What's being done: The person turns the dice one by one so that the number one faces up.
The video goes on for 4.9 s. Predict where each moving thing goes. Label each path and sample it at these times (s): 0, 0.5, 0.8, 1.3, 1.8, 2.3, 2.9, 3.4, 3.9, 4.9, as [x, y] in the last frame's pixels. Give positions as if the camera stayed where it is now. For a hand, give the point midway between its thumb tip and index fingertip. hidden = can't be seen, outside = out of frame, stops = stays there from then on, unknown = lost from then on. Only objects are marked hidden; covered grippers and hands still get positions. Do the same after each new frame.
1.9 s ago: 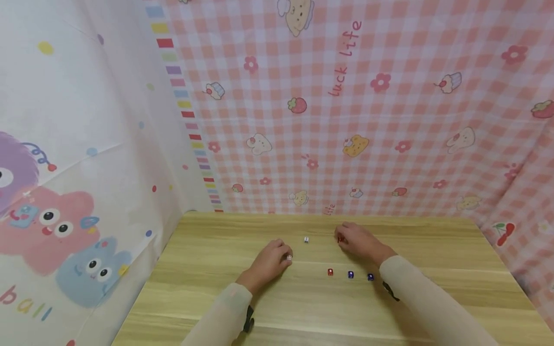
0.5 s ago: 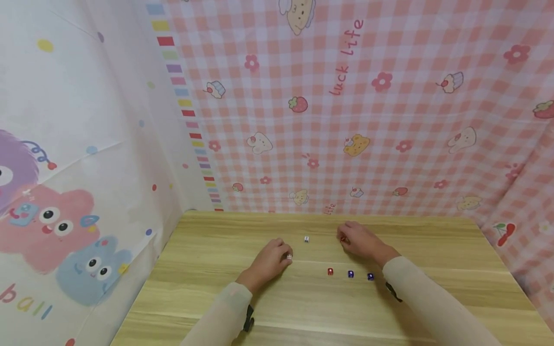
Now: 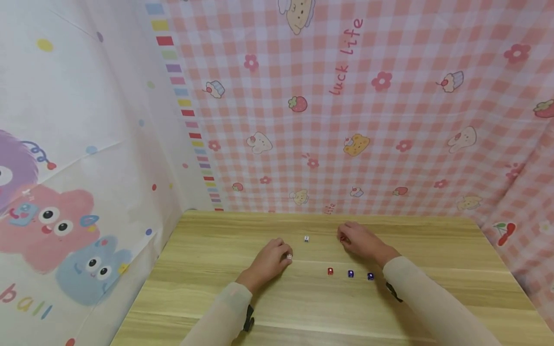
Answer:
red die: [343, 238] [342, 238] [344, 239] [343, 238] [344, 238] [345, 239] [346, 239] [346, 239] [346, 240] [362, 245]
right hand: [336, 238] [336, 237] [336, 238] [337, 237] [339, 237] [339, 238] [339, 238] [340, 238] [339, 239] [353, 244]

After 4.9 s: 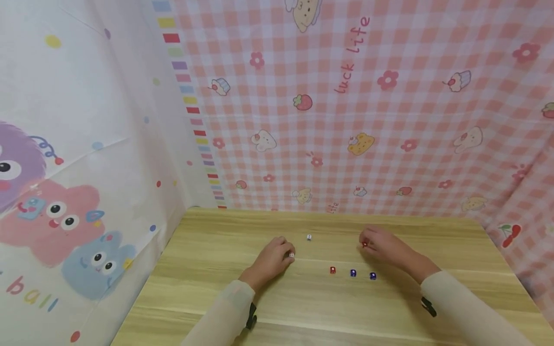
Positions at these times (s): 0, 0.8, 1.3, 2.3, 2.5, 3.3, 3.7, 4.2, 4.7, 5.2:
red die: [365, 244] [389, 271] [390, 277] stops
right hand: [356, 243] [378, 269] [379, 274] stops

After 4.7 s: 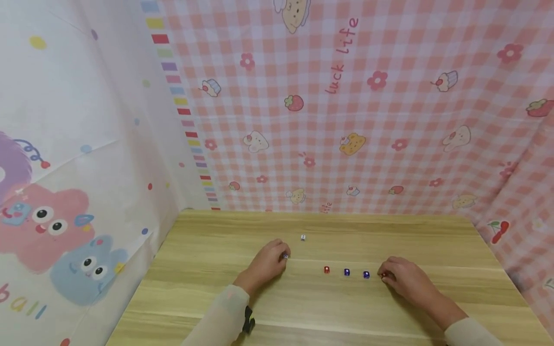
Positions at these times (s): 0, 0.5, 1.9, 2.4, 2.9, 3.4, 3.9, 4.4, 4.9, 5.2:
white die: [286, 257] [284, 257] [286, 257] [285, 257] [285, 257] [285, 258] [285, 258] [284, 258] [288, 259] [299, 263]
left hand: [285, 254] [284, 254] [286, 255] [285, 254] [285, 256] [285, 256] [283, 256] [283, 255] [288, 256] [298, 262]

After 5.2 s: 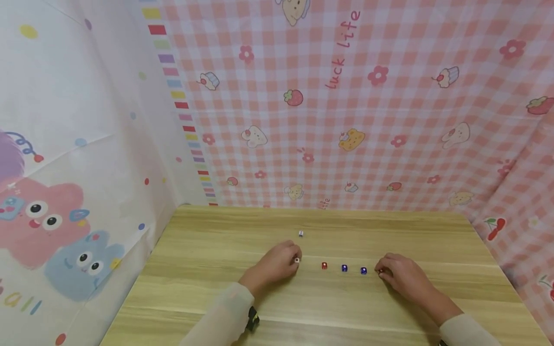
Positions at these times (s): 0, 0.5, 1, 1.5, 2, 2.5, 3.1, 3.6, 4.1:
white die: [297, 259] [306, 265] stops
left hand: [296, 258] [304, 262] [305, 261] [305, 262] [305, 262] [303, 250] [298, 232] stops

